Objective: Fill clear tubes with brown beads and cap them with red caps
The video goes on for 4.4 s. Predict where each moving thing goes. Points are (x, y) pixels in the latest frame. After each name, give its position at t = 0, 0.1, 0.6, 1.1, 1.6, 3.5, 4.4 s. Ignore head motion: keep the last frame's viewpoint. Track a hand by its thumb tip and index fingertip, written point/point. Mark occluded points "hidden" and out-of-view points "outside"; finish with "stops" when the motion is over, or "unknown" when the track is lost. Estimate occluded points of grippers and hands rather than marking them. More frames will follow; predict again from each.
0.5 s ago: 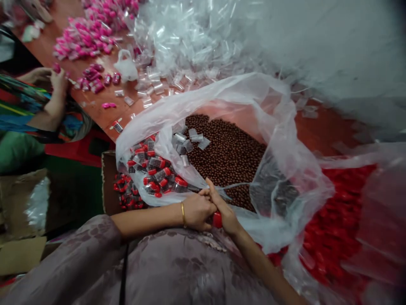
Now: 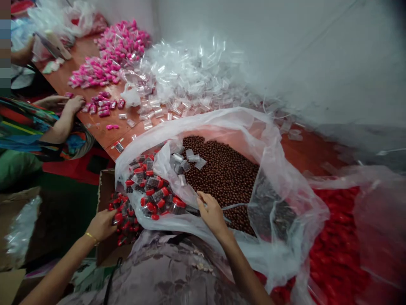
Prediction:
clear plastic tube: hidden hidden hidden (188, 151) (208, 185) (221, 188) (213, 186)
bunch of red caps: hidden hidden hidden hidden hidden (346, 248) (285, 215)
left hand: (117, 223)/(120, 218) (110, 223)/(114, 216) (181, 159)/(189, 159) (192, 154)/(191, 149) (214, 186)/(209, 187) (228, 196)/(218, 186) (218, 195)/(216, 186)
right hand: (198, 199)/(194, 193) (203, 197)/(199, 191) (195, 162)/(200, 155) (208, 154)/(214, 148) (219, 161)/(220, 157) (325, 233)/(324, 227) (244, 198)/(232, 199)

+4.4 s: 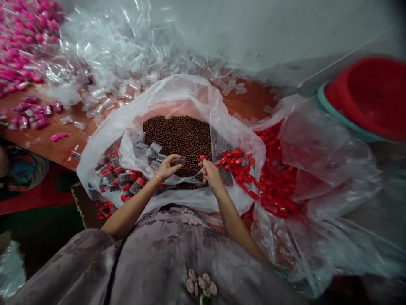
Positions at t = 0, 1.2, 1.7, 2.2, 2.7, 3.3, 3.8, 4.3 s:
clear plastic tube: (178, 161) (179, 163) (184, 168) (182, 164) (184, 163) (187, 172) (186, 169) (184, 168)
red cap: (202, 158) (197, 169) (208, 164) (201, 165) (201, 162) (203, 161) (196, 164) (194, 163)
left hand: (184, 167)/(182, 160) (184, 168)/(182, 160) (187, 170)/(186, 165) (188, 169)/(186, 162) (188, 169)/(188, 163) (192, 178)/(194, 172) (193, 174)/(193, 169) (190, 173)/(191, 168)
right hand: (203, 160)/(197, 166) (197, 171)/(198, 168) (202, 164)/(201, 166) (196, 166)/(195, 166) (195, 164)/(196, 164) (207, 155)/(203, 154) (199, 168)/(201, 167) (200, 170)/(193, 160)

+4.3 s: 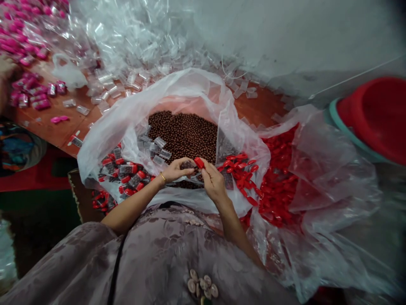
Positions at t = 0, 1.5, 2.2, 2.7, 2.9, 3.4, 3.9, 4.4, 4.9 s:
clear plastic tube: (188, 166) (185, 166) (184, 171) (189, 174) (191, 174) (193, 194) (94, 206) hidden hidden
red cap: (199, 163) (194, 159) (188, 166) (194, 172) (196, 172) (197, 194) (99, 200) hidden hidden
red cap: hidden hidden hidden hidden hidden hidden (220, 170) (190, 156) (171, 154)
left hand: (195, 172)/(195, 167) (188, 172)/(191, 164) (191, 177)/(190, 174) (192, 183)/(194, 180) (193, 186)/(194, 183) (193, 201)/(192, 199) (104, 210)/(102, 206) (168, 164)/(167, 164) (167, 156)/(168, 157)
right hand: (204, 170)/(199, 159) (186, 161)/(186, 160) (193, 172)/(187, 160) (199, 178)/(191, 167) (211, 166)/(199, 159) (190, 173)/(182, 161) (222, 169)/(220, 164) (188, 159)/(188, 157) (170, 158)/(171, 154)

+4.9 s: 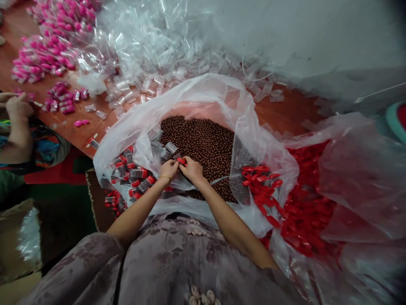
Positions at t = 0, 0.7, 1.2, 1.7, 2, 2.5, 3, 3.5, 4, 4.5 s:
clear plastic tube: (176, 158) (187, 170) (193, 162) (198, 171) (196, 174) (200, 180) (200, 176) (201, 176) (201, 180) (199, 183)
red cap: (181, 161) (209, 158) (206, 153) (212, 165) (218, 166) (211, 175) (208, 168) (210, 170) (208, 179) (205, 182)
left hand: (178, 163)/(179, 164) (191, 169)/(190, 175) (197, 166)/(197, 160) (203, 175)/(205, 168) (204, 179)/(204, 175) (202, 186)/(203, 186) (203, 181)/(204, 178) (205, 181)/(206, 177) (208, 184)/(207, 183) (205, 192)/(202, 189)
right hand: (180, 165)/(182, 160) (204, 159)/(203, 158) (201, 156)/(197, 153) (219, 166)/(212, 166) (216, 169)/(213, 167) (208, 179)/(204, 174) (214, 169)/(207, 168) (215, 179)/(211, 167) (214, 191)/(208, 177) (210, 198)/(205, 182)

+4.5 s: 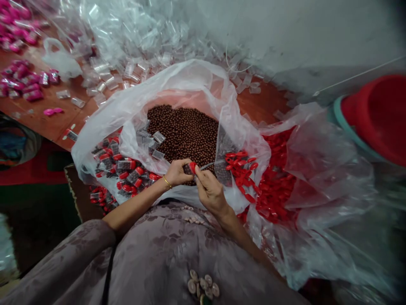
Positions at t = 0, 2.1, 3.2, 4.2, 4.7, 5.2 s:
clear plastic tube: hidden hidden (179, 155) (190, 156) (192, 161) (195, 169)
red cap: hidden hidden (193, 145) (202, 150) (199, 157) (202, 169)
left hand: (193, 177)/(190, 174) (101, 196)/(95, 194) (182, 156)/(179, 160) (195, 162)/(196, 156) (197, 166)/(198, 163) (202, 180)/(198, 174)
right hand: (198, 181)/(194, 166) (228, 160)/(231, 158) (191, 145)/(190, 143) (205, 152)/(199, 146) (201, 160)/(196, 149) (210, 161)/(200, 159)

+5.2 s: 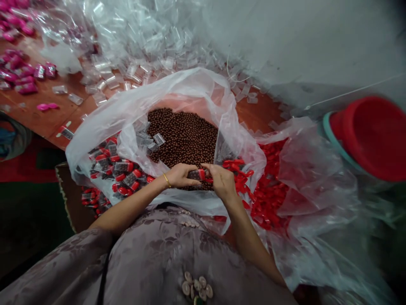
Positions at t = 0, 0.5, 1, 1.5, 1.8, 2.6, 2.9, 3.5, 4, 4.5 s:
clear plastic tube: (194, 175) (200, 187) (182, 189) hidden hidden hidden hidden hidden hidden hidden
red cap: (202, 175) (206, 188) (187, 189) hidden hidden hidden hidden hidden hidden hidden
clear plastic tube: hidden hidden hidden (158, 140) (159, 140) (174, 158) (180, 156) (191, 151) (188, 155) (189, 159)
red cap: hidden hidden hidden (237, 165) (202, 160) (184, 138) (183, 146) (215, 154) (203, 152) (199, 156)
left hand: (201, 185)/(197, 179) (206, 196)/(200, 190) (188, 195)/(184, 193) unknown
right hand: (210, 167)/(200, 164) (212, 160)/(196, 157) (210, 161)/(198, 160) (234, 165)/(234, 162) (201, 162)/(199, 159) (182, 138)/(180, 136) (187, 145)/(181, 146) (219, 147)/(211, 147) (205, 152)/(199, 151) unknown

